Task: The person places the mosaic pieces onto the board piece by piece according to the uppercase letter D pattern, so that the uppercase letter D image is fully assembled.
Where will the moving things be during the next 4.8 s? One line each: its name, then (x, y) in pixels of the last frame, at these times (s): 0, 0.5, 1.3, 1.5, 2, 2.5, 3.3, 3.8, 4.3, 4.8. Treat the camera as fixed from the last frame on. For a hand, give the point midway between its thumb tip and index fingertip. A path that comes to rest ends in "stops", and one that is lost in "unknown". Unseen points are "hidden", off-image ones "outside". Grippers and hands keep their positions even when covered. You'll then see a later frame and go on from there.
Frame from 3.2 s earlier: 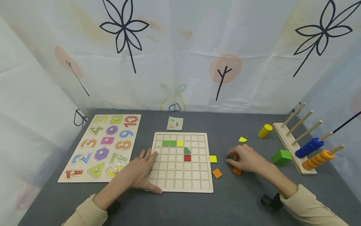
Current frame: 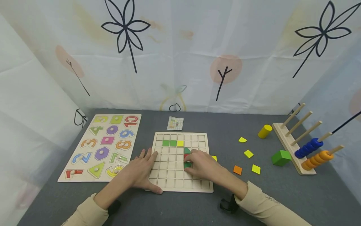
yellow quarter-circle tile: (243, 139) (243, 139) (243, 139) (243, 139) (243, 139) (242, 140) (238, 140) (226, 142) (205, 150) (188, 163)
right hand: (185, 168) (186, 166) (204, 151) (213, 146) (232, 138) (238, 140) (235, 141) (223, 143) (202, 152) (185, 167)

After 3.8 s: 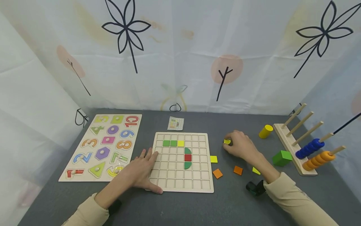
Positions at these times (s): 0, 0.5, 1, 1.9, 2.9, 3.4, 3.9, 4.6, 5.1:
yellow quarter-circle tile: (227, 142) (205, 150) (188, 163) (179, 173) stops
right hand: (224, 143) (202, 152) (185, 167) (176, 177) (182, 170) (198, 170) (212, 175) (214, 179) (213, 178)

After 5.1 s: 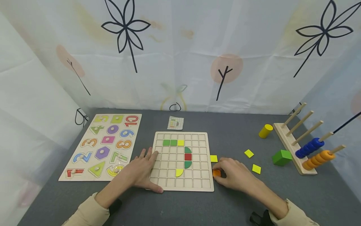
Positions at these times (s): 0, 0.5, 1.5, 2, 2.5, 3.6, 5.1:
orange square tile: (217, 173) (208, 173) (180, 176) (172, 173) stops
right hand: (213, 177) (206, 176) (177, 178) (169, 177) (169, 176) (170, 176) (210, 166)

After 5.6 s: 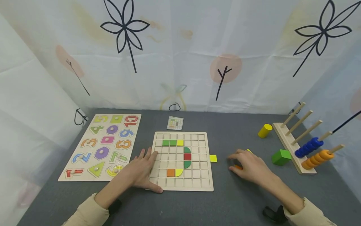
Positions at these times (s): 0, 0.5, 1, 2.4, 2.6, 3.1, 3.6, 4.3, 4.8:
orange square tile: (238, 168) (237, 169) (231, 168) (209, 165) (201, 165) (177, 171) (164, 174) stops
right hand: (227, 166) (232, 172) (227, 172) (206, 168) (199, 168) (175, 173) (163, 176) stops

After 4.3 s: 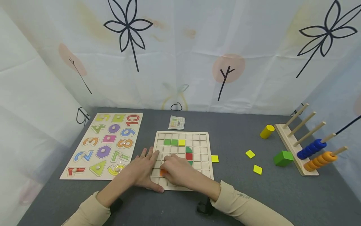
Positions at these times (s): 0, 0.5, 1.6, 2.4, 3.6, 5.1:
yellow square tile: (215, 159) (215, 159) (215, 159) (215, 159) (214, 158) (170, 161)
right hand: (162, 175) (162, 175) (192, 163) (212, 162) (212, 160) (169, 165)

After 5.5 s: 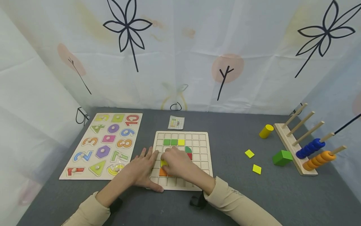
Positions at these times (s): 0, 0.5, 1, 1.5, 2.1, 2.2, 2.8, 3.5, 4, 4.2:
yellow square tile: (249, 154) (249, 154) (249, 154) (249, 154) (249, 154) (249, 154) (250, 154) (250, 154) (245, 154) (242, 153)
right hand: (163, 166) (165, 167) (164, 162) (178, 156) (207, 152) (212, 153) (236, 156) (246, 156) (241, 156) (238, 156)

